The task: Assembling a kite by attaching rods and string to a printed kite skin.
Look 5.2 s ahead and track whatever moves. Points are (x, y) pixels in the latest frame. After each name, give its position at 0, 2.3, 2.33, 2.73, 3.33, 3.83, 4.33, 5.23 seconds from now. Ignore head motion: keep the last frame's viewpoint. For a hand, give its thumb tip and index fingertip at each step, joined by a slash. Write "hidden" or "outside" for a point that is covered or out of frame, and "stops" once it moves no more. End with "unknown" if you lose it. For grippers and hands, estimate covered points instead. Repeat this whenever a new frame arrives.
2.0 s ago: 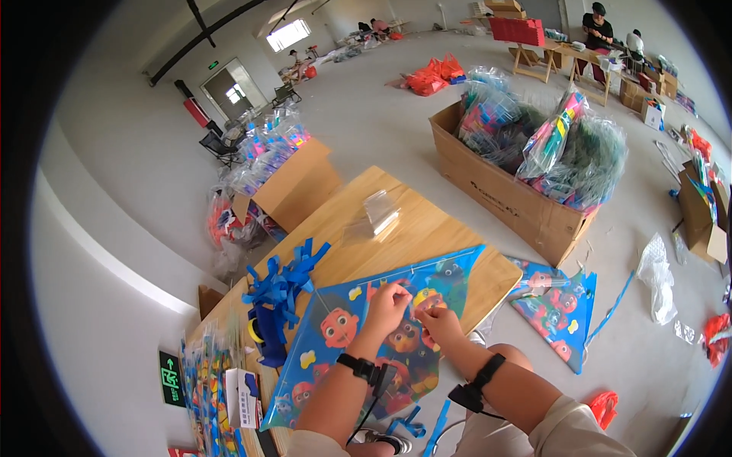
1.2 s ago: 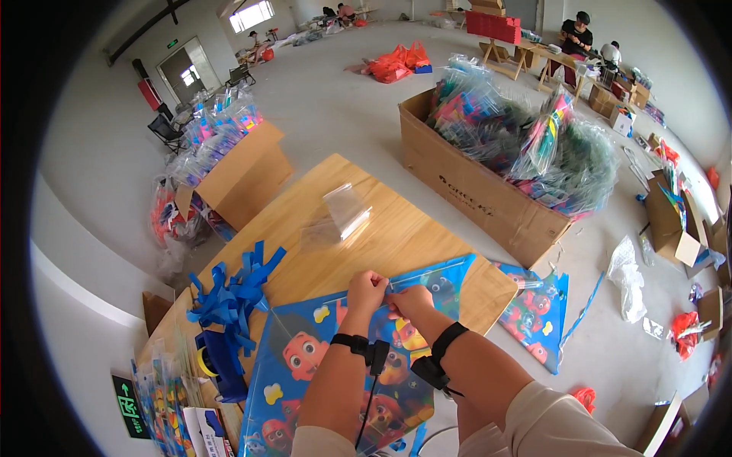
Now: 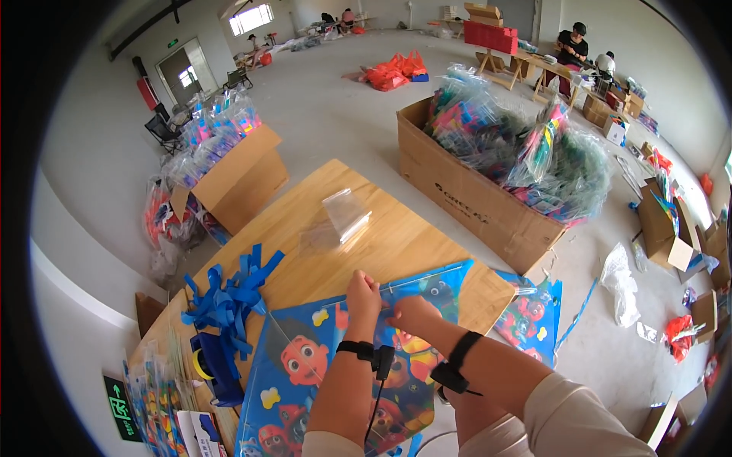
left hand: (375, 283)/(369, 281) (241, 453)/outside (241, 452)/(240, 456) (237, 455)/(238, 455) outside outside stops
right hand: (388, 321)/(404, 328) (475, 409)/(472, 403) (476, 409)/(473, 403) (474, 409)/(472, 403) (473, 410)/(470, 406) (474, 409)/(472, 406) (474, 408)/(473, 404) (475, 405)/(474, 400)

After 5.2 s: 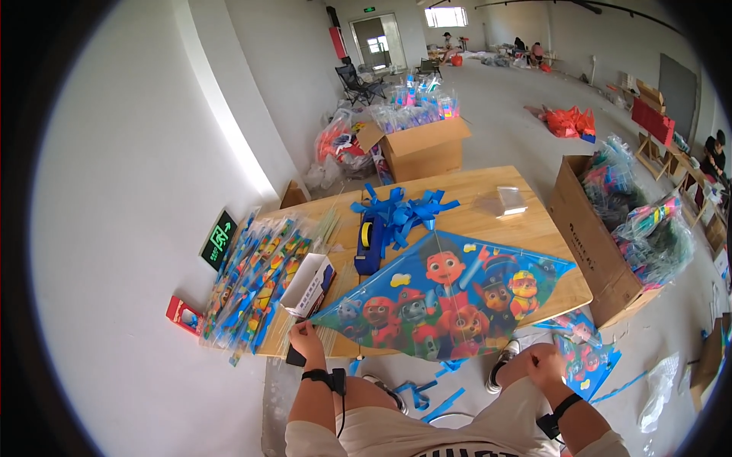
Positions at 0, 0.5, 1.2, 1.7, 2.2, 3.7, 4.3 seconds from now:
blue cartoon-printed kite skin: (446, 297) (441, 298) (439, 299) (477, 306) (492, 322) (461, 319) (439, 303)
left hand: (304, 323)/(301, 326) (310, 318)/(304, 320) (341, 325)/(338, 327) (472, 369)/(458, 362) (468, 381)/(468, 372) (345, 331)/(344, 329) (346, 328)/(339, 330)
right hand: (526, 359)/(526, 356) (524, 358)/(525, 356) (521, 358)/(522, 356) (454, 386)/(455, 347) (517, 346)/(514, 353) (596, 280)/(587, 282) (560, 266)/(555, 272)

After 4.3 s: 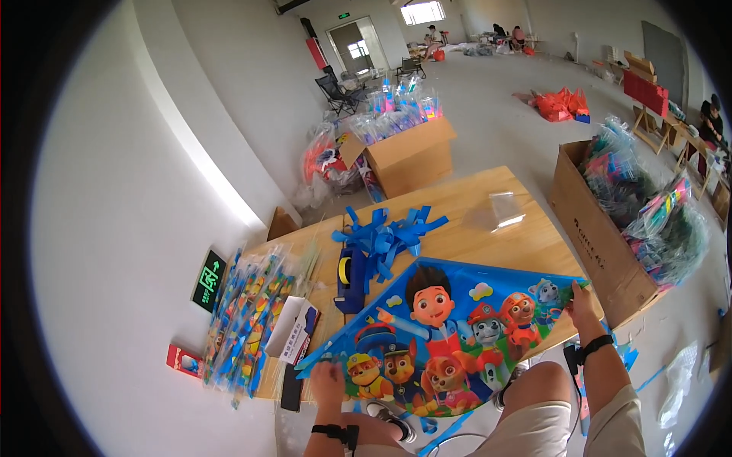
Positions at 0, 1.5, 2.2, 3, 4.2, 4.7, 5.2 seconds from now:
right hand: (571, 279)/(566, 285) (516, 375)/(515, 349) (505, 377)/(507, 352) (501, 375)/(506, 352) (502, 380)/(501, 360) (507, 379)/(505, 359) (508, 379)/(507, 359)

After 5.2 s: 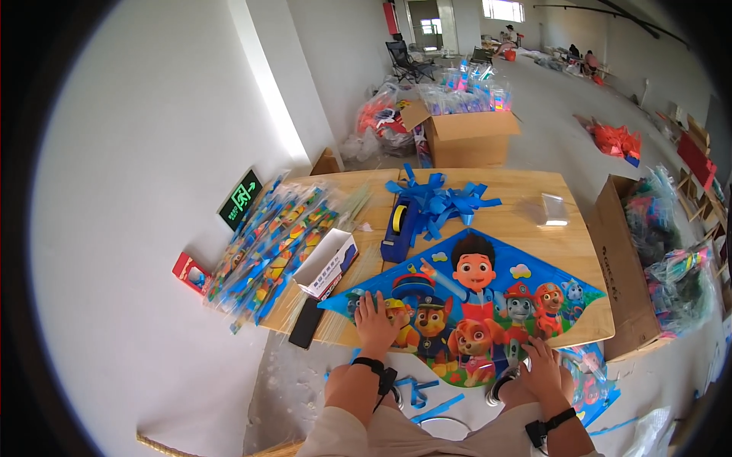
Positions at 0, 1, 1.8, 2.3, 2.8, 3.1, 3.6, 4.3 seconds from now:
blue cartoon-printed kite skin: (471, 308) (469, 309) (468, 308) (473, 306) (496, 308) stops
left hand: (398, 312)/(379, 292) (414, 333)/(402, 309) (402, 332)/(390, 310) (408, 331)/(396, 310) (436, 334)/(428, 310) (436, 339)/(427, 318) (431, 345)/(440, 357) (438, 345)/(443, 350)
right hand: (522, 366)/(526, 346) (524, 361)/(528, 344) (513, 354)/(511, 357) (519, 349)/(517, 351) (549, 345)/(546, 346) (543, 352)/(542, 349) (537, 356)/(536, 351) (534, 359)/(535, 354)

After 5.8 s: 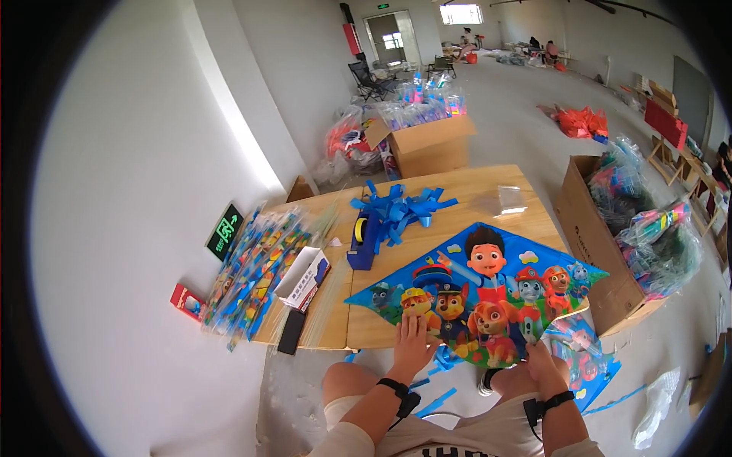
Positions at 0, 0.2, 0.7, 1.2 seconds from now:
left hand: (437, 340)/(423, 315) (438, 342)/(421, 318) (439, 353)/(433, 347) (441, 356)/(443, 358)

